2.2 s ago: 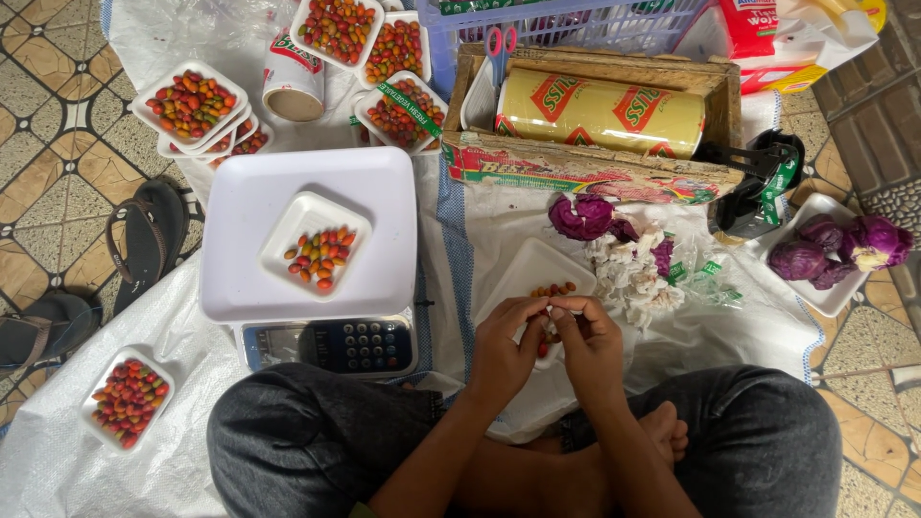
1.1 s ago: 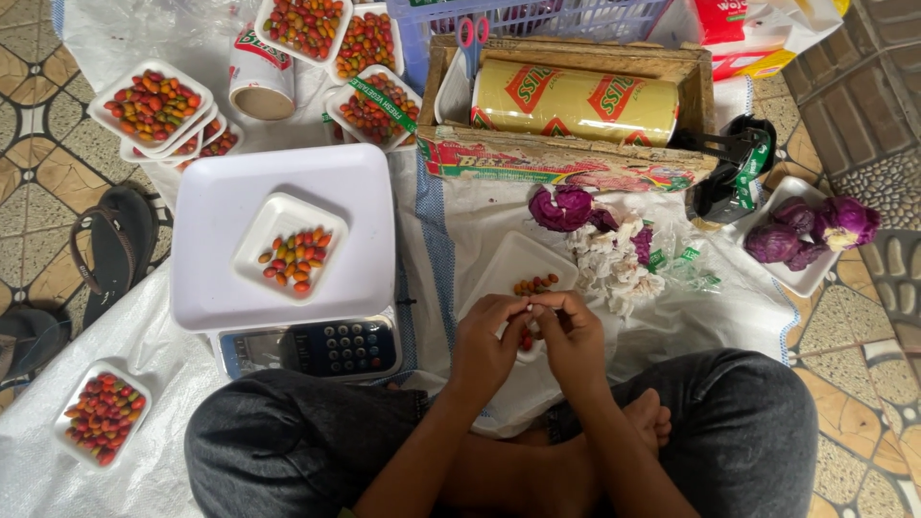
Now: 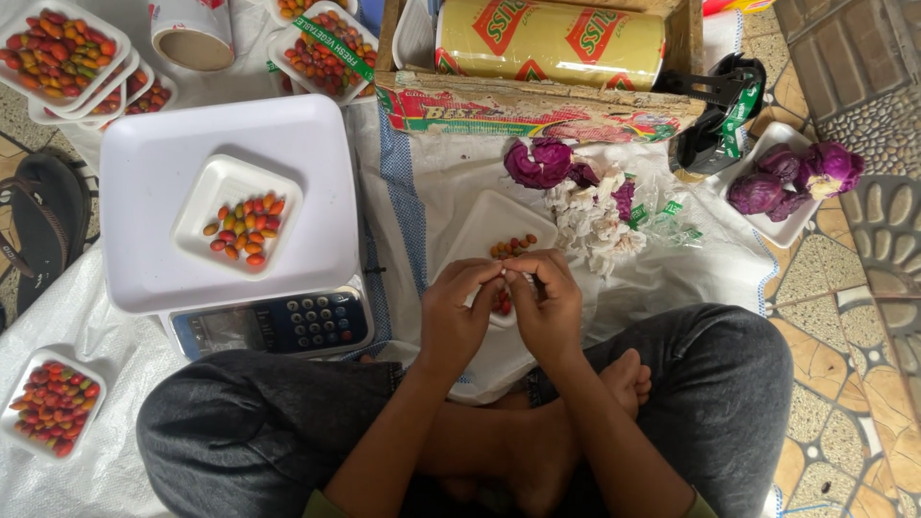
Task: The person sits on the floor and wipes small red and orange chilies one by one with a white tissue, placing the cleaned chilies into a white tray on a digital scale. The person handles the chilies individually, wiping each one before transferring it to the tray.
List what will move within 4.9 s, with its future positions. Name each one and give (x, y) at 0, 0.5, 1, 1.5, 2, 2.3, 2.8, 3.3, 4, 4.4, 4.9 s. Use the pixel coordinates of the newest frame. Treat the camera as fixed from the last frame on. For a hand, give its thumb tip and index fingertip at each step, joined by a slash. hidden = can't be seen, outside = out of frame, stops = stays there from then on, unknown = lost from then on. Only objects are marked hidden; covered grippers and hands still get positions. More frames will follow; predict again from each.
small white tissue: (504, 273) (512, 280) (511, 280) (513, 281) (508, 283) (508, 282) (507, 280) (510, 273) (506, 277) (507, 274) (517, 287)
left hand: (498, 276)/(500, 261) (495, 268)/(495, 251) (502, 274)/(495, 252) (505, 275)/(501, 256) (500, 273)/(496, 253) (501, 273)/(497, 252) (501, 272)/(497, 251) (513, 286)/(509, 267) (502, 272)/(503, 256) (503, 280)/(502, 265) (509, 279)/(514, 257)

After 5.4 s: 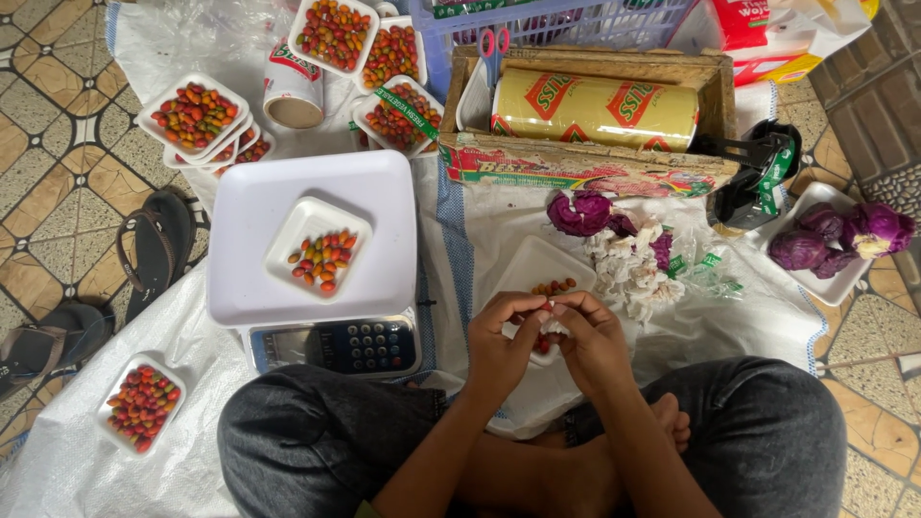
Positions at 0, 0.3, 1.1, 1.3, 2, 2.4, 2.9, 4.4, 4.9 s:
small white tissue: (553, 322) (542, 327) (539, 330) (540, 325) (543, 323) (580, 293) (575, 293) (563, 303) (557, 308)
small red chili: (547, 307) (540, 293) (525, 312) (471, 265) (372, 240) (329, 229) stops
left hand: (547, 309)/(547, 299) (539, 299)/(537, 284) (523, 324)/(515, 302) (473, 272)/(462, 256) (329, 221)/(323, 223) (483, 279)/(485, 268) (531, 314)/(530, 313) (561, 299)/(566, 288) (555, 298)/(558, 289)
right hand: (551, 305)/(547, 304) (538, 314)/(537, 313) (538, 313)/(536, 312) (539, 313)/(535, 309) (544, 310)/(538, 306) (591, 289)/(589, 284) (584, 299)/(585, 278) (574, 296)/(569, 289) (567, 299)/(563, 293)

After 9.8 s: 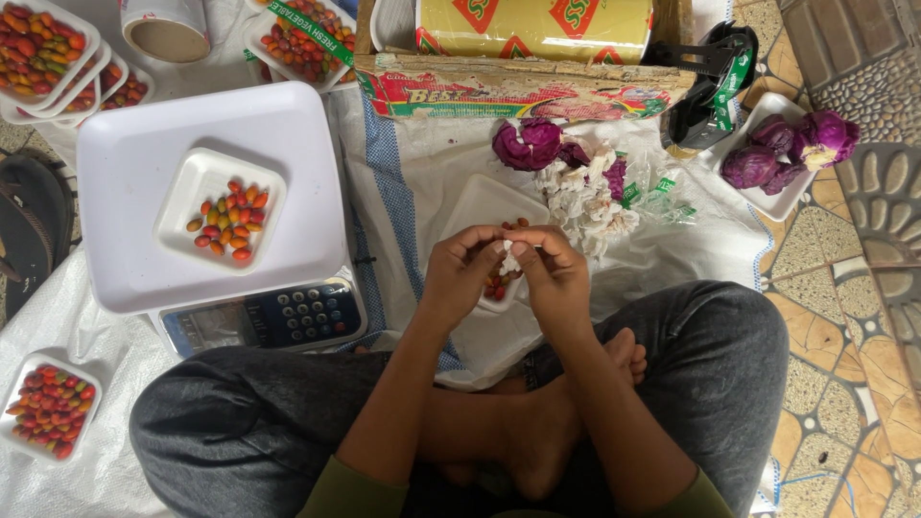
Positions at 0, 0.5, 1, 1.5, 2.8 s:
left hand: (504, 243)/(509, 235) (509, 247)/(513, 236) (507, 245)/(511, 256) (501, 237)/(510, 257) (514, 254)/(509, 244)
right hand: (517, 241)/(509, 234) (523, 243)/(518, 240) (519, 251)/(519, 250) (528, 245)/(524, 244) (518, 255)/(517, 255)

